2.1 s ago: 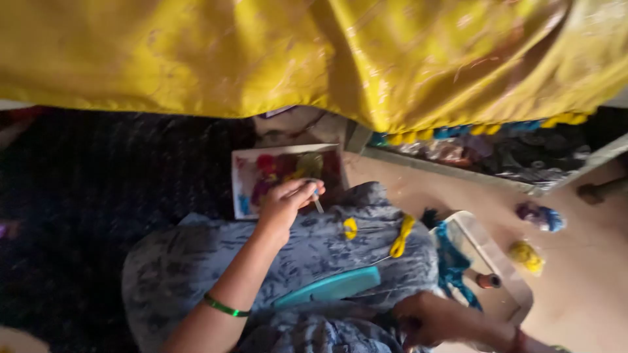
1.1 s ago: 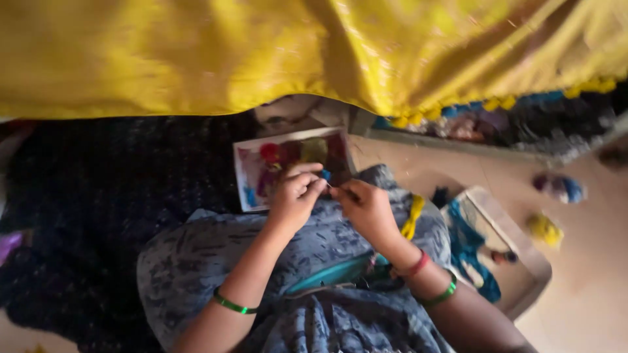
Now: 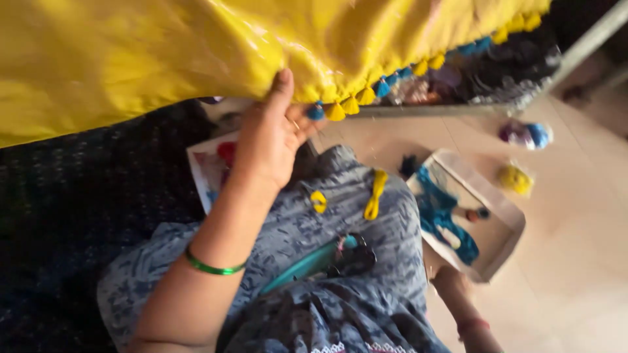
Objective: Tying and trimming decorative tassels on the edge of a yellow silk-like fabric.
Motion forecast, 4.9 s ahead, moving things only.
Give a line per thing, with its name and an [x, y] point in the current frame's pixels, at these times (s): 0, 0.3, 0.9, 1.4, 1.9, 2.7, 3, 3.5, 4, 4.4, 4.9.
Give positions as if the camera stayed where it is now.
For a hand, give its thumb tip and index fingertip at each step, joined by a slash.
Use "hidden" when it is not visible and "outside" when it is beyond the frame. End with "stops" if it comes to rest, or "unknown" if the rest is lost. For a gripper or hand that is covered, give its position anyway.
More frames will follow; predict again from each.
black-handled scissors: [339, 265] [339, 265] [339, 265] [339, 265] [339, 265] [339, 265] [339, 265] [339, 265] [366, 262] [389, 260] [414, 258]
yellow silk fabric with tassels: [255, 51] [248, 38] [260, 21] [244, 15] [260, 14] [243, 61] [243, 61] [186, 52] [158, 41] stops
left hand: [283, 75]/[302, 72] [294, 80]/[316, 84] [320, 116]/[322, 108] [317, 111]/[310, 92] [317, 108]/[316, 99] [171, 154]/[169, 133] [148, 223]/[157, 217] [202, 97]/[219, 96] [220, 146]/[230, 141] [229, 167]/[238, 163] [170, 169]/[157, 148]
right hand: [429, 276]/[435, 274] [448, 250]/[450, 253] [388, 227]/[392, 223] [405, 221]/[410, 218] [400, 220]/[404, 217] [388, 207]/[391, 205] [433, 212]/[433, 213] [371, 281]/[356, 263] [354, 267]/[339, 253] [393, 281]/[381, 274] [443, 269]/[426, 265]

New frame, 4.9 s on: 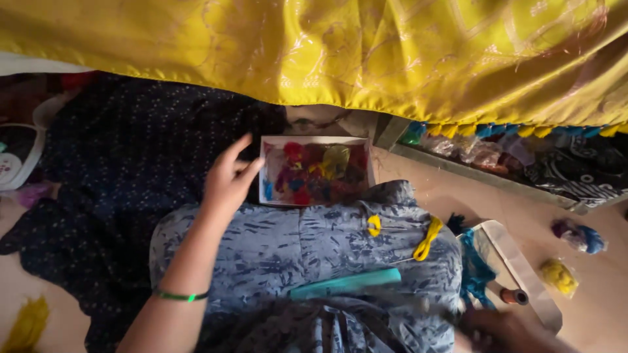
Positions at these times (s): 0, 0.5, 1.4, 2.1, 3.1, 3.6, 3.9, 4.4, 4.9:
black-handled scissors: [442, 316] [421, 221] [374, 216] [400, 309] [398, 300] stops
long yellow thread skein with needle: [428, 238] [428, 238] [428, 238] [428, 238] [412, 239] [464, 216] [485, 229] [356, 227] [356, 227]
left hand: [258, 159]/[251, 138] [328, 134]/[331, 131] [286, 155]/[287, 154] [309, 195]/[308, 195] [359, 255]/[366, 242] [324, 236]/[315, 235] [335, 231]/[333, 222] [311, 242]/[319, 212] [324, 246]/[332, 224]
right hand: [474, 337]/[455, 327] [415, 257]/[443, 254] [366, 254]/[391, 245] [419, 330]/[408, 306] [395, 256]/[392, 249] [537, 207]/[532, 207] [497, 225]/[499, 219] [398, 253]/[399, 245] [507, 327]/[509, 327]

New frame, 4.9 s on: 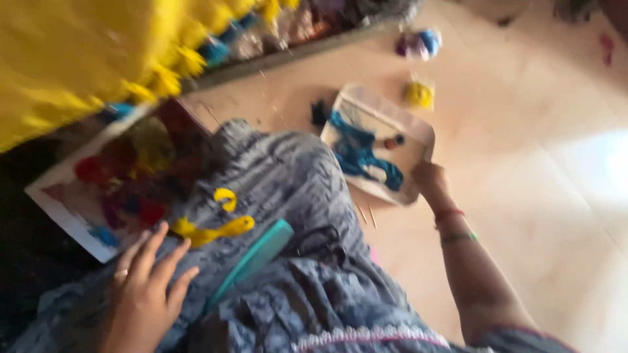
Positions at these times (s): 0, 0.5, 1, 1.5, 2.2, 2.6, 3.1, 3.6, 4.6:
teal plastic comb: [251, 262] [251, 262] [251, 262] [251, 262] [251, 262] [251, 262] [251, 262] [251, 262] [254, 276]
long blue thread skein with needle: hidden hidden hidden hidden [380, 172] [403, 154] [380, 126] [273, 187] [106, 243]
small white glue bottle: [376, 173] [376, 173] [376, 173] [386, 173] [388, 247] stops
left hand: [195, 273]/[186, 246] [188, 286]/[178, 260] [193, 276]/[186, 250] [187, 291]/[178, 267] [189, 287]/[181, 263] [188, 286]/[181, 261] [177, 265]/[185, 253] [208, 264]/[196, 261] [80, 152]/[64, 145]
right hand: [418, 175]/[419, 174] [400, 139]/[409, 121] [383, 170]/[381, 166] [393, 176]/[389, 163] [397, 187]/[402, 187] [452, 149]/[451, 147] [398, 129]/[400, 113] [394, 86]/[397, 96] [262, 276]/[246, 273]

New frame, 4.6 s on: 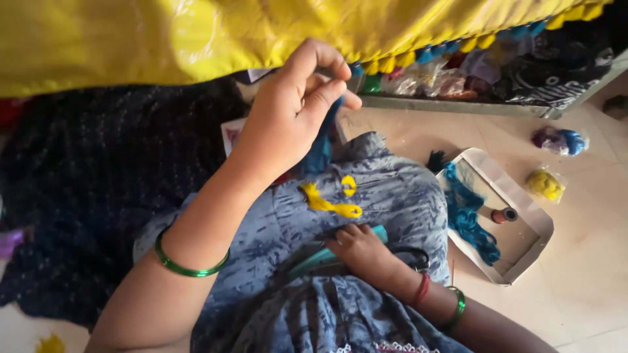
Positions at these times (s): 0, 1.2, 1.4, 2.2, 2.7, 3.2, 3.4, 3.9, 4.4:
teal plastic comb: [334, 252] [476, 195] [429, 204] [470, 203] [484, 210] [340, 241] stops
long blue thread skein with needle: [322, 142] [410, 194] [408, 193] [402, 197] [369, 189] [288, 154] [338, 152] [494, 146] [340, 158]
yellow silk fabric with tassels: [275, 34] [275, 34] [275, 34] [275, 34] [275, 34] [275, 34] [275, 34] [275, 34] [303, 35]
left hand: [345, 83]/[343, 75] [370, 210]/[373, 219] [366, 205]/[371, 213] [345, 205]/[351, 211] [308, 180]/[315, 184] [333, 209]/[342, 195] [341, 214]/[351, 197] [332, 165]/[326, 144] [338, 121]/[343, 115]
right hand: [342, 254]/[330, 245] [477, 210]/[484, 202] [457, 206]/[463, 193] [473, 225]/[474, 211] [482, 220]/[484, 209] [361, 228]/[355, 205] [354, 206]/[347, 191] [463, 139]/[436, 125] [369, 135]/[361, 130]

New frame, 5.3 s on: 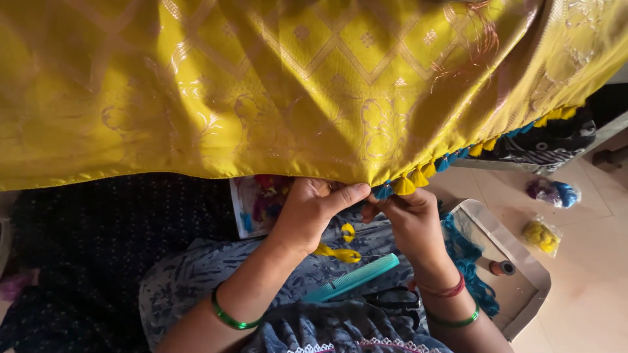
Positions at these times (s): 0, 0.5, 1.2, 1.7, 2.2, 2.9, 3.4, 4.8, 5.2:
long blue thread skein with needle: hidden hidden hidden [356, 195] [358, 190] [456, 102] [412, 212] [364, 194] [348, 198]
yellow silk fabric with tassels: [309, 93] [299, 84] [292, 87] [302, 94] [297, 89] [297, 87] [317, 93] [316, 79] [306, 103]
left hand: [362, 189]/[366, 178] [354, 172]/[363, 168] [362, 173]/[369, 180] [364, 174]/[374, 183] [358, 168]/[375, 168] [348, 163]/[359, 163] [369, 185]/[375, 173] [362, 183]/[354, 180] [363, 163]/[360, 172]
right hand: [375, 197]/[369, 191] [403, 198]/[401, 183] [381, 205]/[377, 180] [402, 168]/[394, 160] [403, 153]/[405, 149] [569, 35]/[559, 37] unknown

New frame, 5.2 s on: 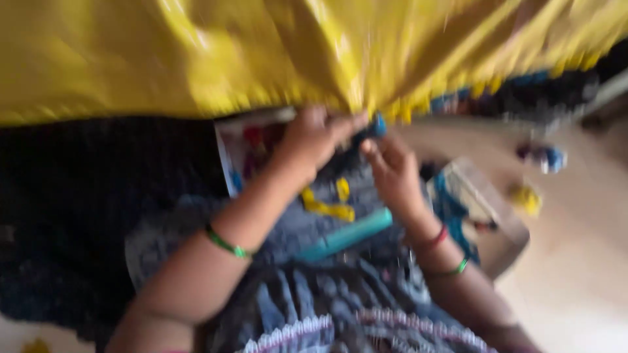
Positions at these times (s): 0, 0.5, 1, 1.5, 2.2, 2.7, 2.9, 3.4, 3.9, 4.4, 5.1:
teal plastic comb: [345, 235] [348, 233] [454, 215] [442, 141] [402, 211] stops
black-handled scissors: [371, 264] [371, 264] [371, 264] [371, 264] [371, 264] [426, 270] [477, 259] [475, 197] [497, 189] [492, 166] [391, 269]
long blue thread skein with needle: [345, 157] [351, 136] [342, 141] [343, 155] [346, 140] [323, 152] [327, 149] [314, 154] [321, 154] [315, 151] [342, 150]
yellow silk fabric with tassels: [304, 54] [315, 66] [300, 24] [302, 10] [305, 20] [307, 18] [309, 23] [308, 16] stops
left hand: [364, 120]/[359, 131] [371, 102]/[374, 100] [365, 106]/[371, 117] [366, 108]/[370, 117] [367, 108]/[372, 116] [379, 119]/[375, 105] [381, 126]/[381, 99] [381, 126]/[380, 101] [379, 114]/[374, 106] [378, 121]/[374, 121] [360, 123]/[358, 125]
right hand: [366, 152]/[366, 154] [346, 260]/[338, 239] [455, 214]/[442, 202] [423, 150]/[401, 126] [405, 247]/[387, 227] [454, 288]/[442, 273] [475, 280]/[475, 271] [474, 240]/[491, 222] [517, 235]/[527, 216] [512, 208]/[521, 189] [399, 284]/[383, 265]

